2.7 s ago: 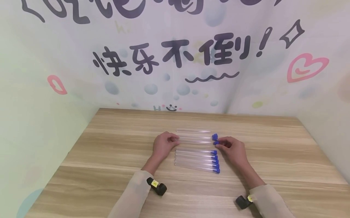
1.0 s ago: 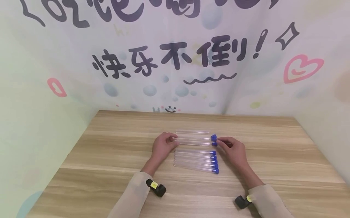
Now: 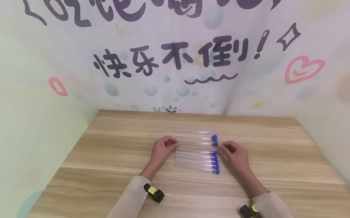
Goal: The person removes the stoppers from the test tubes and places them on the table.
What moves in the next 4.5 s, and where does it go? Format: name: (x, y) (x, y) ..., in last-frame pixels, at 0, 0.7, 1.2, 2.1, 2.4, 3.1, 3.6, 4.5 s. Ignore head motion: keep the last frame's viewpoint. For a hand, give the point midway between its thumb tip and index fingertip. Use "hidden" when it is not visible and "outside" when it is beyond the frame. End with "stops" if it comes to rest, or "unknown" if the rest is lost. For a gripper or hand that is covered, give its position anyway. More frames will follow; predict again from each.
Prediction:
blue stopper: (214, 153) (214, 153) (214, 153) (213, 152) (213, 151) (214, 148) stops

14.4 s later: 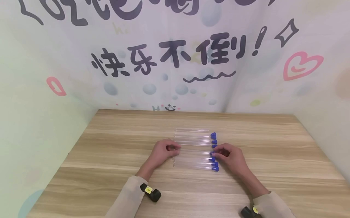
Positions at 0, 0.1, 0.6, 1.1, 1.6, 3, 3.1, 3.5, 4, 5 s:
blue stopper: (212, 154) (212, 154) (212, 153) (212, 151) (214, 147) (215, 148) (215, 148) (215, 148) (215, 148) (212, 151)

